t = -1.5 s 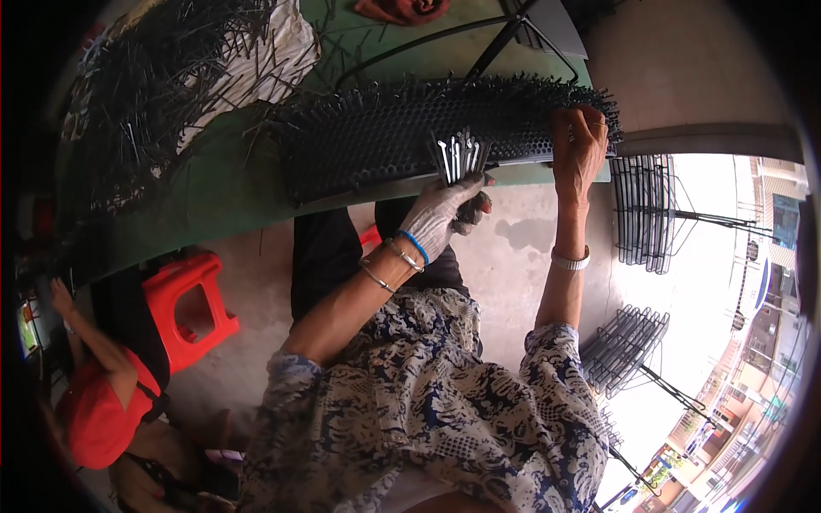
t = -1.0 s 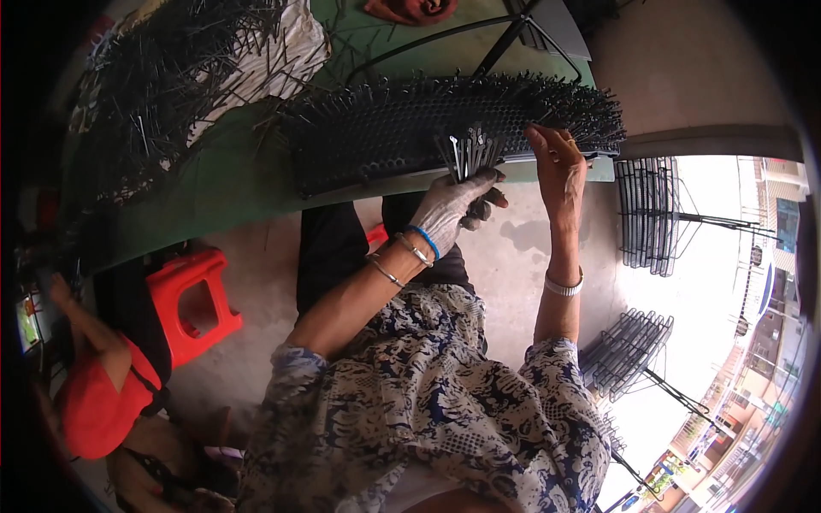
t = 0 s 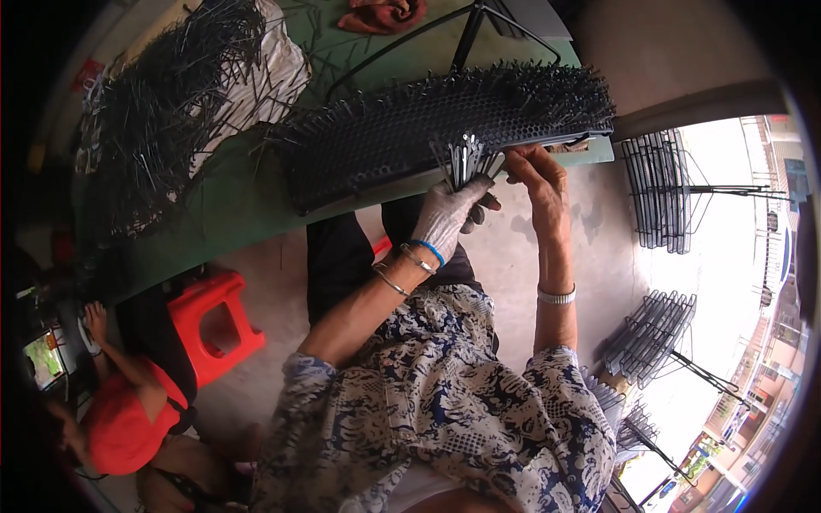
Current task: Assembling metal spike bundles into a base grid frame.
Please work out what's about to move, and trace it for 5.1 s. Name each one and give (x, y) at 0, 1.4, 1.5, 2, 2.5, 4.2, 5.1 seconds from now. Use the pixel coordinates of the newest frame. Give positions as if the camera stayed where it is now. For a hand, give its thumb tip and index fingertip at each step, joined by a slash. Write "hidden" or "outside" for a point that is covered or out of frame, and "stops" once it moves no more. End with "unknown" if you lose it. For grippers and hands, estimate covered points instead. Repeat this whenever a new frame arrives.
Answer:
bundle of metal spikes: (464, 165) (450, 168) (449, 168) (448, 165) (448, 164) (447, 169) (450, 162)
single metal spike: (496, 164) (556, 131) (558, 128) hidden hidden hidden hidden
single metal spike: hidden hidden hidden hidden hidden (475, 163) (524, 101)
left hand: (485, 178)/(490, 185) (470, 175)/(479, 180) (469, 174)/(479, 180) (465, 174)/(472, 182) (468, 177)/(473, 180) (471, 182)/(475, 187) (461, 173)/(468, 187)
right hand: (517, 156)/(510, 158) (580, 122)/(577, 123) (576, 121)/(573, 120) (562, 107)/(563, 103) (553, 102)/(551, 95) (490, 154)/(484, 157) (545, 81)/(545, 79)

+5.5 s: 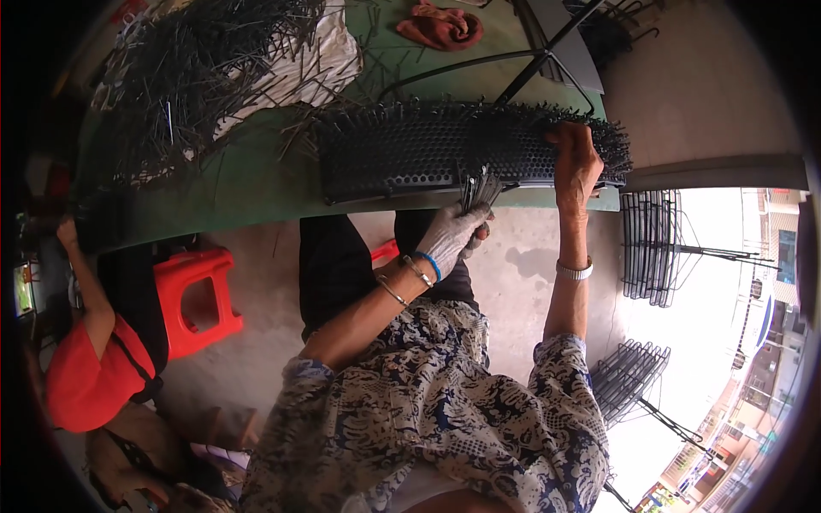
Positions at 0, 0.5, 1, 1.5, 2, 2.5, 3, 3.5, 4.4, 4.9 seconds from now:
bundle of metal spikes: (478, 191) (481, 194) (492, 198) (497, 203) (511, 216) (496, 201) (492, 202) stops
left hand: (486, 207)/(487, 220) (488, 212)/(492, 224) (496, 220)/(499, 228) (500, 224)/(503, 232) (509, 237)/(512, 242) (500, 218)/(500, 228) (497, 216)/(497, 231) stops
right hand: (568, 128)/(565, 126) (575, 127)/(570, 124) (560, 123)/(560, 119) (551, 131)/(555, 118) (513, 180)/(510, 169) (592, 143)/(590, 144) (585, 133)/(588, 135) (585, 133)/(587, 132) (581, 129)/(582, 130) (581, 128)/(583, 129)

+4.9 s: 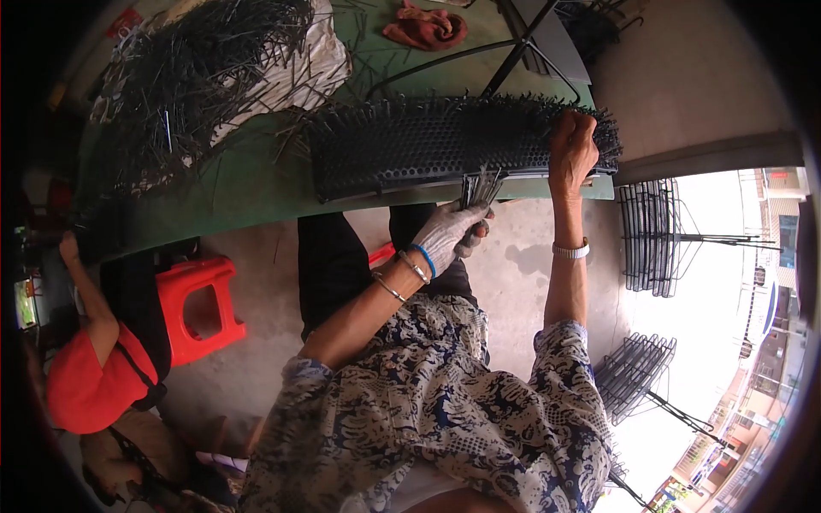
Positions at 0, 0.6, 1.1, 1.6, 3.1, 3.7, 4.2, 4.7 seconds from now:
bundle of metal spikes: (478, 191) (476, 190) (474, 190) (477, 191) (472, 183) (451, 176) stops
single metal spike: hidden hidden hidden hidden (496, 184) (532, 167) hidden hidden
left hand: (485, 206)/(489, 219) (482, 204)/(486, 217) (480, 205)/(485, 218) (482, 208)/(487, 220) (489, 198)/(491, 204) (470, 184)/(474, 187) (469, 184)/(477, 191) (469, 188)/(479, 193)
right hand: (568, 116)/(571, 117) (564, 112)/(564, 112) (563, 112)/(565, 113) (564, 114)/(563, 113) (512, 179)/(507, 180) (574, 159)/(574, 159) (583, 134)/(583, 134) (582, 129)/(586, 129)

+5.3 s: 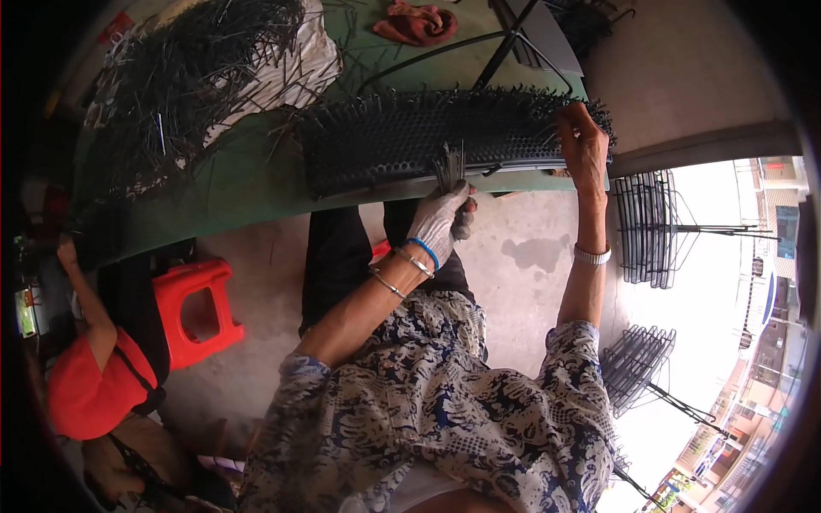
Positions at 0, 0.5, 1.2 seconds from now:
bundle of metal spikes: (450, 172) (457, 173) (476, 198)
left hand: (464, 184)/(469, 193) (478, 186)/(474, 195) (487, 220)/(493, 222)
right hand: (561, 117)/(561, 115) (553, 125)/(554, 118) (560, 162)/(556, 164)

